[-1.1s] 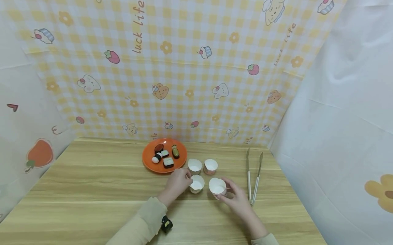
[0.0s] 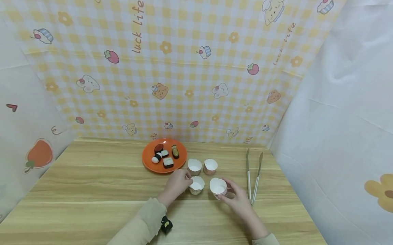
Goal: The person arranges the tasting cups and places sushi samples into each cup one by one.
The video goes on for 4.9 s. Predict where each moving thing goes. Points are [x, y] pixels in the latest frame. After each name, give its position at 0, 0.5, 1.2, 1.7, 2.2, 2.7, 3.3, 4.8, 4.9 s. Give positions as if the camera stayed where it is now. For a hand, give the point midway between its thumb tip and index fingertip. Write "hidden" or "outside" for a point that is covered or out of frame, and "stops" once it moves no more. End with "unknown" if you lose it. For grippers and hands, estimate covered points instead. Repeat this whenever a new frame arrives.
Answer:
left hand: [189, 181] [189, 178] [200, 178] [206, 181] [210, 182] [211, 182] [211, 183] [209, 175] [209, 175]

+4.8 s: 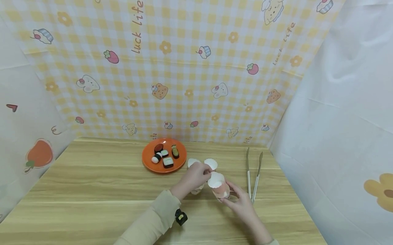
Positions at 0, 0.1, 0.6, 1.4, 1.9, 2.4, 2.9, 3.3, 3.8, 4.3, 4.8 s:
pink paper cup: [217, 182] [217, 182] [215, 176] [212, 173] [212, 178] [213, 180] stops
left hand: [209, 175] [209, 174] [207, 169] [203, 168] [204, 172] [205, 175] [206, 176] [207, 176] [207, 177] [207, 176] [209, 175]

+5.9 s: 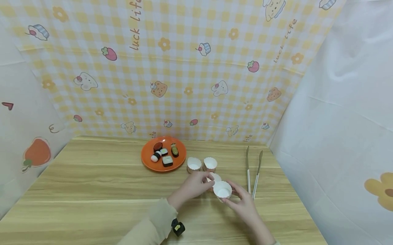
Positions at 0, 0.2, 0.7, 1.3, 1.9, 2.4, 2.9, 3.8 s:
pale patterned paper cup: [222, 191] [223, 191] [222, 192] [221, 193] [219, 193] [217, 193] [214, 194] [206, 201]
left hand: [212, 183] [214, 184] [214, 186] [212, 189] [211, 191] [209, 190] [206, 189] [198, 197]

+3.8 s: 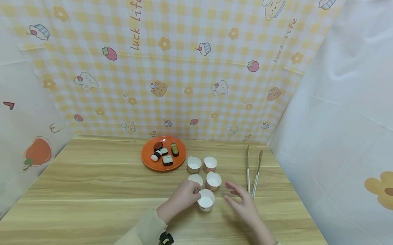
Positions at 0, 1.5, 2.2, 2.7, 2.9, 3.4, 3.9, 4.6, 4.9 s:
pale patterned paper cup: [206, 200] [197, 204] stops
left hand: [198, 196] [191, 198] [190, 197] [188, 195] [185, 192] [176, 178] [165, 174] [149, 166] [147, 166]
right hand: [224, 191] [250, 178] [253, 179] [252, 179] [252, 179] [253, 178] [252, 178] [251, 181] [251, 182]

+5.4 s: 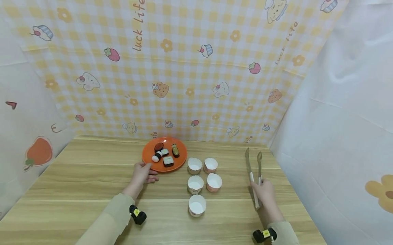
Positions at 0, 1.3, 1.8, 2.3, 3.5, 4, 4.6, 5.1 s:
metal tongs with white grips: [255, 177] [251, 171] [240, 166] [233, 162] [213, 158] [206, 159] [201, 161] [198, 160]
right hand: [253, 185] [251, 177] [244, 173] [238, 170] [220, 166] [212, 168] [206, 169] [203, 170]

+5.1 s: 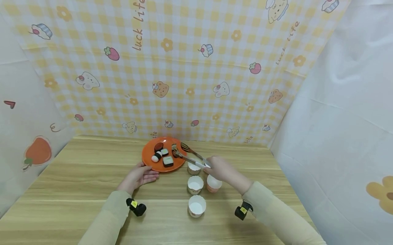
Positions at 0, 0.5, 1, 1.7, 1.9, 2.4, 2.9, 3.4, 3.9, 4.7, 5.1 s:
metal tongs with white grips: [198, 161] [196, 160] [194, 160] [194, 161] [194, 161] [195, 161] [195, 159] [198, 159] [201, 159] [209, 162] [214, 164]
yellow-green topped sushi piece: [175, 150] [175, 150] [175, 150] [176, 151] [176, 150] [176, 150] [176, 149] [177, 147] [179, 145] [184, 145] [188, 147]
right hand: [203, 170] [201, 170] [199, 169] [198, 169] [198, 170] [198, 169] [199, 169] [202, 168] [205, 168] [212, 171] [218, 172]

